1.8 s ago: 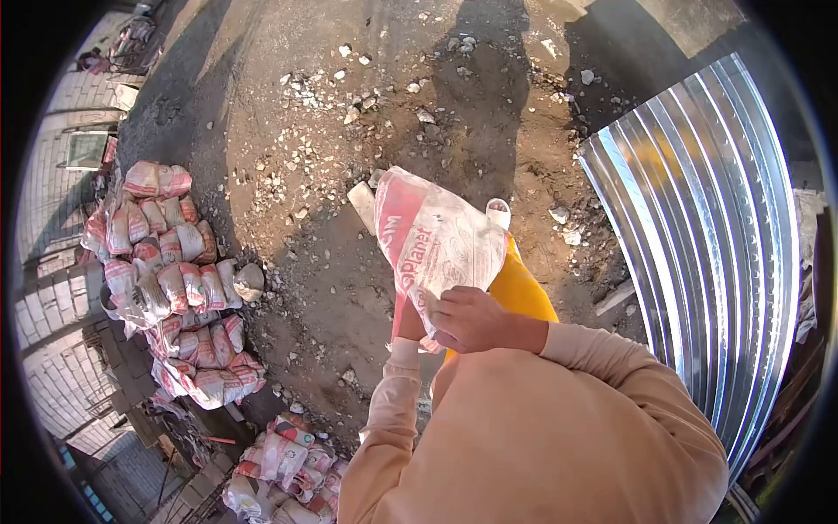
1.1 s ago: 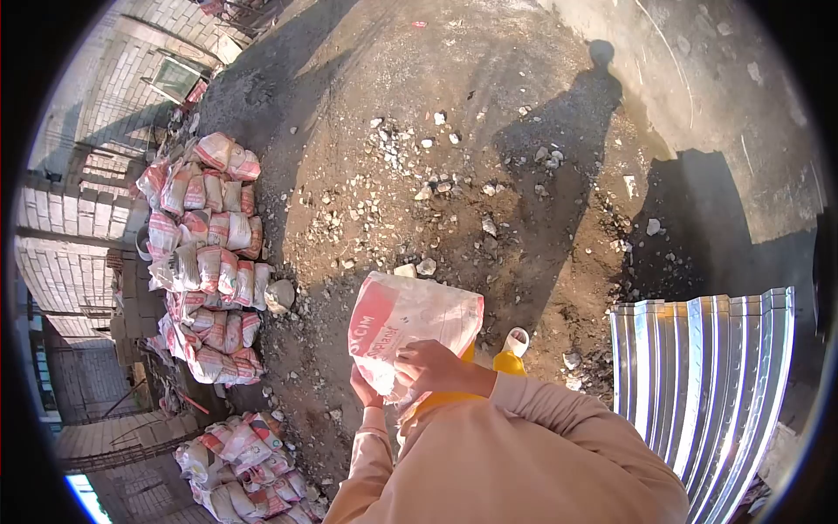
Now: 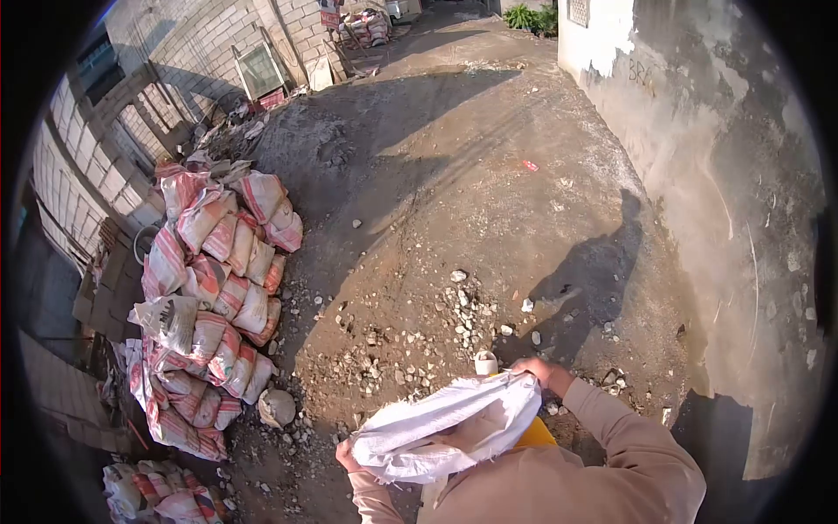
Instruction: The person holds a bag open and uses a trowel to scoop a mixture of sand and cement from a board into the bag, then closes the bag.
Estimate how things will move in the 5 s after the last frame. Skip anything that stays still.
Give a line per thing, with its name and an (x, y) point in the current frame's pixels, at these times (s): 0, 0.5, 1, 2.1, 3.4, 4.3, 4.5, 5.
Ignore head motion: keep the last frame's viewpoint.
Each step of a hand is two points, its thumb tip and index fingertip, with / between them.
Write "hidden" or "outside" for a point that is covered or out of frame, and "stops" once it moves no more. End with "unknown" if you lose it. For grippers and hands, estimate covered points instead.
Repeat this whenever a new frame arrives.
red and white cement bag: (445, 426) (412, 281) (396, 201) (383, 86) (403, 55) (407, 39) (411, 33) (396, 33)
left hand: (350, 441)/(369, 425) (379, 295)/(371, 287) (406, 179)/(405, 183) (363, 82)/(367, 81) (391, 58)/(392, 60) (409, 41)/(406, 40) (405, 33)/(405, 34) (397, 33)/(396, 34)
right hand: (512, 370)/(505, 377) (422, 246)/(417, 257) (423, 166)/(426, 165) (400, 80)/(410, 83) (411, 46)/(410, 49) (407, 34)/(406, 38) (424, 33)/(427, 36) (419, 47)/(418, 50)

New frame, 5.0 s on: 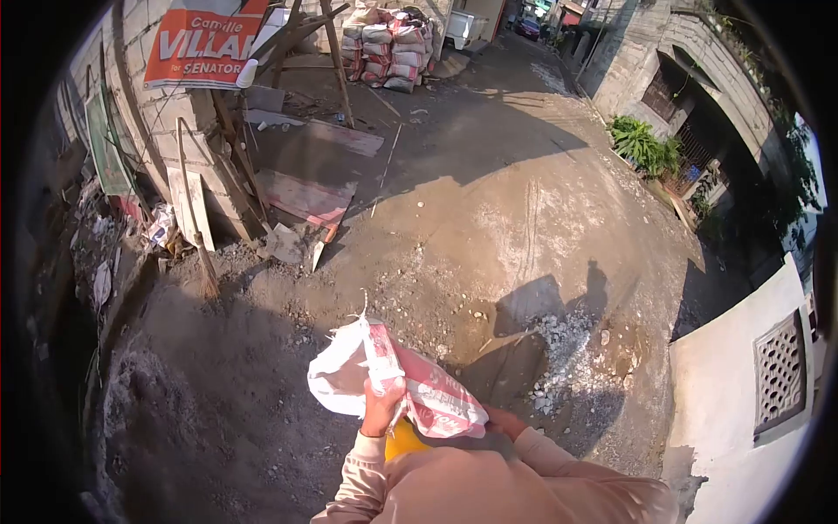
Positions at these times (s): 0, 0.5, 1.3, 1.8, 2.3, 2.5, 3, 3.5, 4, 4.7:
red and white cement bag: (393, 380) (347, 308) (372, 245) (384, 294) (317, 350) (305, 348) (318, 314) (383, 277) (414, 262) (317, 273)
left hand: (400, 382)/(397, 378) (316, 291)/(321, 278) (302, 328)/(309, 339) (337, 300)/(336, 301) (314, 329)/(306, 329) (290, 344)/(281, 340) (256, 379)/(265, 388) (304, 307)/(310, 319) (351, 262)/(356, 276) (319, 243)/(309, 248)
right hand: (471, 406)/(460, 410) (419, 344)/(408, 351) (394, 226)/(387, 231) (387, 281)/(387, 289) (411, 318)/(405, 336) (376, 315)/(365, 331) (368, 266)/(381, 270) (432, 234)/(444, 240) (460, 219)/(470, 224) (345, 244)/(336, 237)

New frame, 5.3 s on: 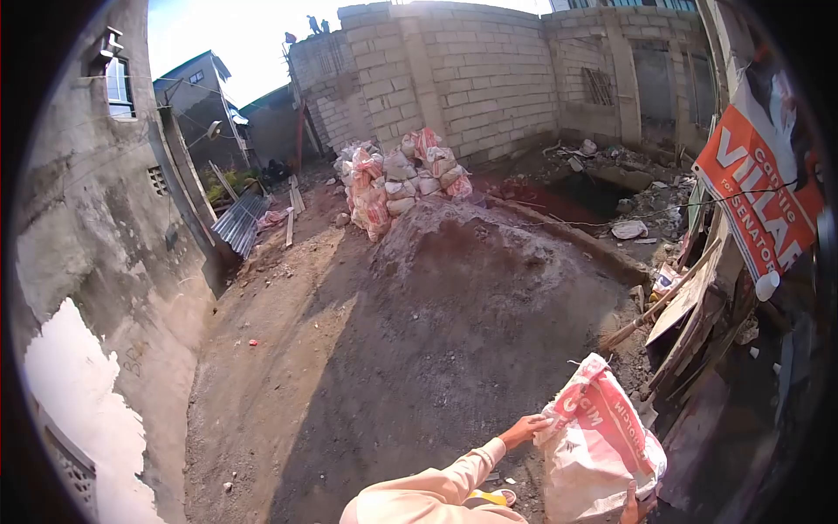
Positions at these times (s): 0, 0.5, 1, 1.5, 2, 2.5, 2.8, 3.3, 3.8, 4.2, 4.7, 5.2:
red and white cement bag: (600, 445) (639, 483) (652, 499) (584, 494) (575, 484) (562, 510) (541, 497) (531, 467) (565, 472) (616, 473) (653, 480) (662, 483)
trowel with orange wooden handle: (625, 463) (625, 463) (625, 463) (625, 463) (625, 463) (625, 463) (625, 463) (621, 460) (640, 484) (705, 522) (733, 494) (735, 491)
left hand: (547, 419)/(551, 423) (594, 488)/(596, 470) (625, 506)/(628, 486) outside (591, 498)/(597, 483) (562, 505)/(548, 493) (565, 480)/(557, 460) (569, 473)/(561, 458) (606, 486)/(597, 469) (648, 482)/(647, 469) (690, 480)/(695, 465) (700, 480)/(703, 465)
right hand: (638, 478)/(658, 468) (682, 522)/(688, 511) outside outside (617, 520)/(629, 507) (624, 486)/(626, 478) (643, 484)/(638, 489) (617, 477)/(621, 472) (627, 506)/(630, 503) outside (721, 519)/(721, 520) (725, 514)/(725, 516)

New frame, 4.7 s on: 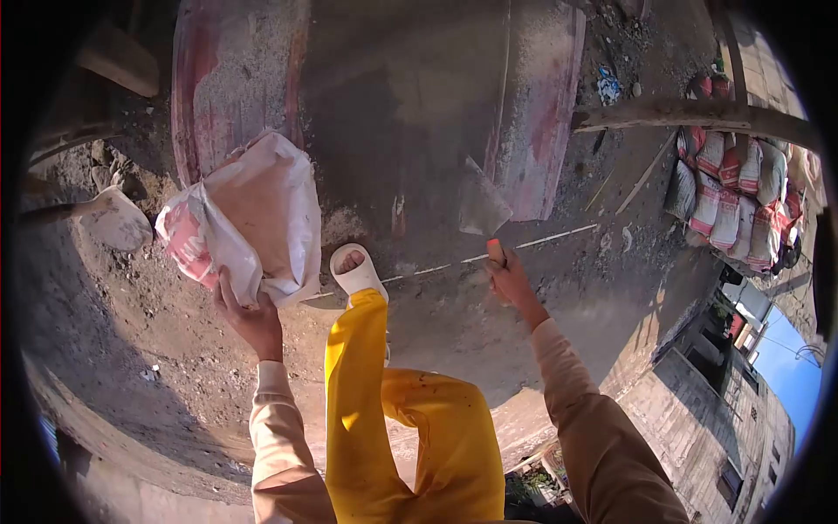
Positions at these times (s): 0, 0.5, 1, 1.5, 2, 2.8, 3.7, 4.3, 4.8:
red and white cement bag: (246, 223) (277, 194) (266, 183) (298, 197) (314, 154) (322, 188) (335, 161) stops
trowel with orange wooden handle: (486, 216) (499, 174) (461, 73) (462, 58) (487, 54) (430, 87) outside outside outside
left hand: (254, 296)/(223, 268) (288, 273)/(254, 245) (257, 253)/(217, 224) (272, 276)/(231, 254) (282, 204)/(242, 171) (299, 250)/(258, 235) (346, 451)/(321, 457) (352, 434)/(331, 435) (334, 422)/(319, 421)
right hand: (487, 263)/(491, 258) (504, 218)/(506, 220) (456, 88)/(461, 93) (466, 88)/(469, 90) (530, 78)/(531, 79) (486, 117)/(477, 102) outside (521, 17)/(523, 3) (502, 36)/(502, 23)

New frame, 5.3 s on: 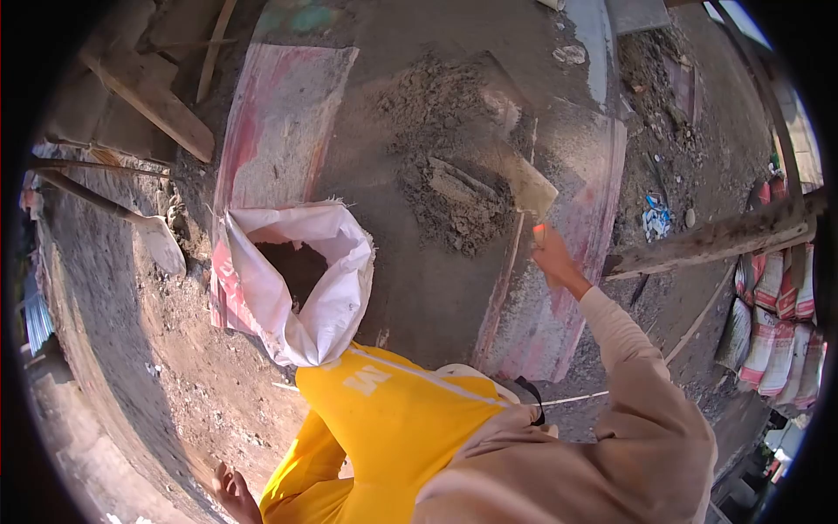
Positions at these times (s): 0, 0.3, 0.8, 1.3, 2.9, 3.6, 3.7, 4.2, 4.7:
red and white cement bag: (293, 279) (293, 279) (291, 287) (278, 286) (286, 286) stops
trowel with orange wooden handle: (528, 190) (494, 215) (468, 203) (431, 217) hidden (495, 121) (501, 85) (421, 80) (470, 177)
left hand: (235, 474)/(222, 464) (291, 314)/(276, 296) (258, 321)/(231, 274) (253, 317)/(222, 287) unknown
right hand: (534, 247)/(537, 233) (489, 263)/(491, 260) (465, 233)/(472, 232) (474, 259)/(471, 253) unknown

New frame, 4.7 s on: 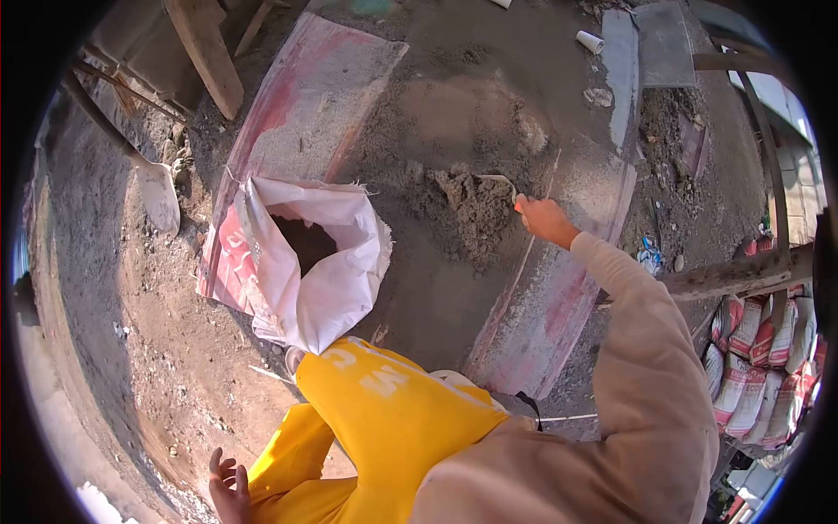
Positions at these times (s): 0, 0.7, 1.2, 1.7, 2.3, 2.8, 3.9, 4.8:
red and white cement bag: (304, 262) (304, 262) (304, 262) (304, 262) (304, 262) (291, 261) (284, 274) (281, 266)
trowel with orange wooden handle: (495, 190) (485, 250) (497, 261) (496, 266) (495, 250) (510, 220) (508, 255) (463, 212)
left hand: (240, 472)/(219, 452) (241, 457)/(222, 436) (241, 429)/(223, 406) unknown
right hand: (529, 218)/(528, 205) (473, 261)/(476, 261) (493, 251)/(500, 247) (535, 234)/(533, 231) (485, 262)/(489, 268) (525, 262)/(531, 266) (499, 299)/(505, 295) (465, 232)/(465, 235)

